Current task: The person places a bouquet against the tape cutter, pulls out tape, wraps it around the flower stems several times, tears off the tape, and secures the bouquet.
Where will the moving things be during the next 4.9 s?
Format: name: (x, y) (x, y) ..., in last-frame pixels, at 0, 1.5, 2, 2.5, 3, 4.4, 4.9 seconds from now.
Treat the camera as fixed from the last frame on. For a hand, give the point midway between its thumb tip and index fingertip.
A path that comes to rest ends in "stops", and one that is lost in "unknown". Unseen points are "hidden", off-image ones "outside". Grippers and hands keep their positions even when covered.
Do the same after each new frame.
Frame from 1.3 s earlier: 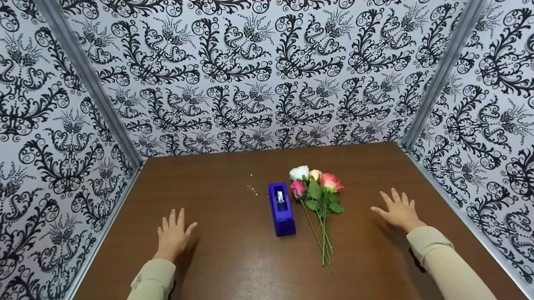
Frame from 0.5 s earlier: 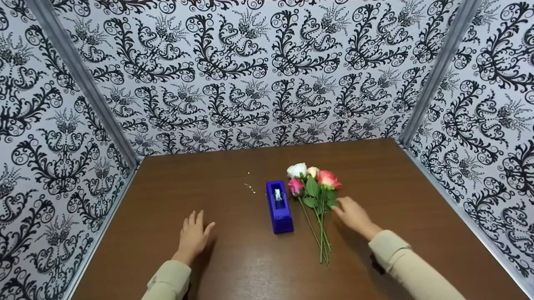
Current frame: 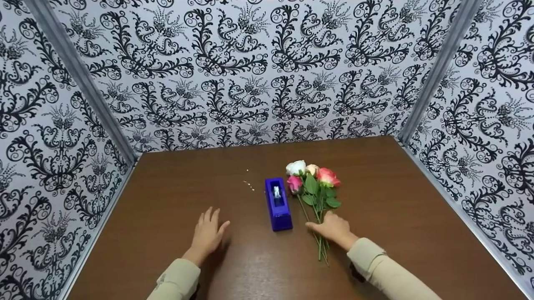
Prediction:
bouquet of roses: (316, 196) (300, 172) (251, 209) (237, 244) stops
strip of clear tape: hidden hidden hidden hidden hidden (282, 207) (287, 235)
left hand: (225, 218) (232, 223) (266, 239) (272, 234) (269, 232) (278, 222) (277, 223)
right hand: (319, 225) (314, 204) (288, 231) (282, 256) (285, 253) (290, 212) (298, 261)

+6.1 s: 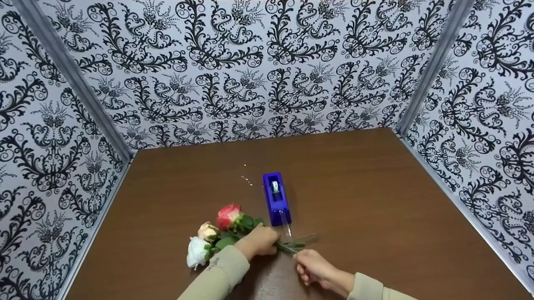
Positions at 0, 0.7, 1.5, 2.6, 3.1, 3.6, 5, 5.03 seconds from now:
bouquet of roses: (234, 237) (235, 237) (236, 237) (236, 235) (235, 234) (236, 229) stops
left hand: (274, 250) (276, 252) (283, 251) (286, 248) (286, 248) (283, 249) (278, 240) (278, 239)
right hand: (296, 263) (294, 261) (293, 263) (296, 237) (307, 223) (292, 242) (287, 243) (288, 243)

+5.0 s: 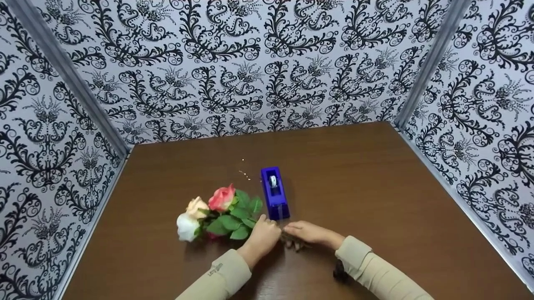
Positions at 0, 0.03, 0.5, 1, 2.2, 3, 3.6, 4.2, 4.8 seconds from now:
bouquet of roses: (233, 221) (233, 221) (233, 221) (237, 215) (233, 212) stops
left hand: (276, 234) (277, 234) (277, 231) (285, 244) (274, 220) (279, 220) stops
right hand: (286, 237) (286, 237) (287, 239) (287, 239) (285, 233) (286, 229) (290, 225) (288, 223) (287, 221)

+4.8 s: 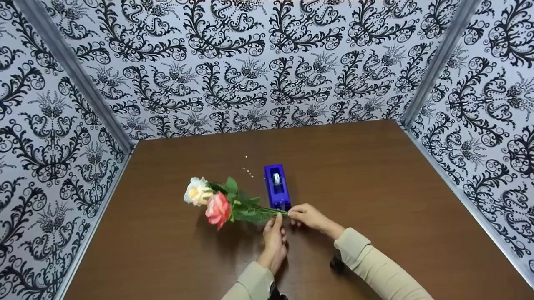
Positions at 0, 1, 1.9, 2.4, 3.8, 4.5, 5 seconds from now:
bouquet of roses: (237, 206) (235, 220) (236, 217) (236, 216) (235, 224) (228, 196) (235, 188)
left hand: (282, 217) (281, 215) (291, 206) (280, 202) (299, 236) (285, 215) (282, 212)

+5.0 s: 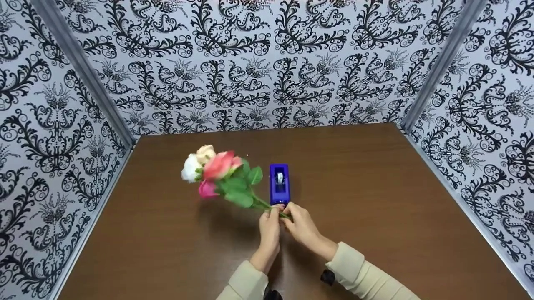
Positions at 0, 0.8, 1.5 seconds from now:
bouquet of roses: (237, 184) (244, 175) (299, 158)
left hand: (283, 209) (277, 208) (252, 209)
right hand: (285, 219) (276, 215) (307, 204)

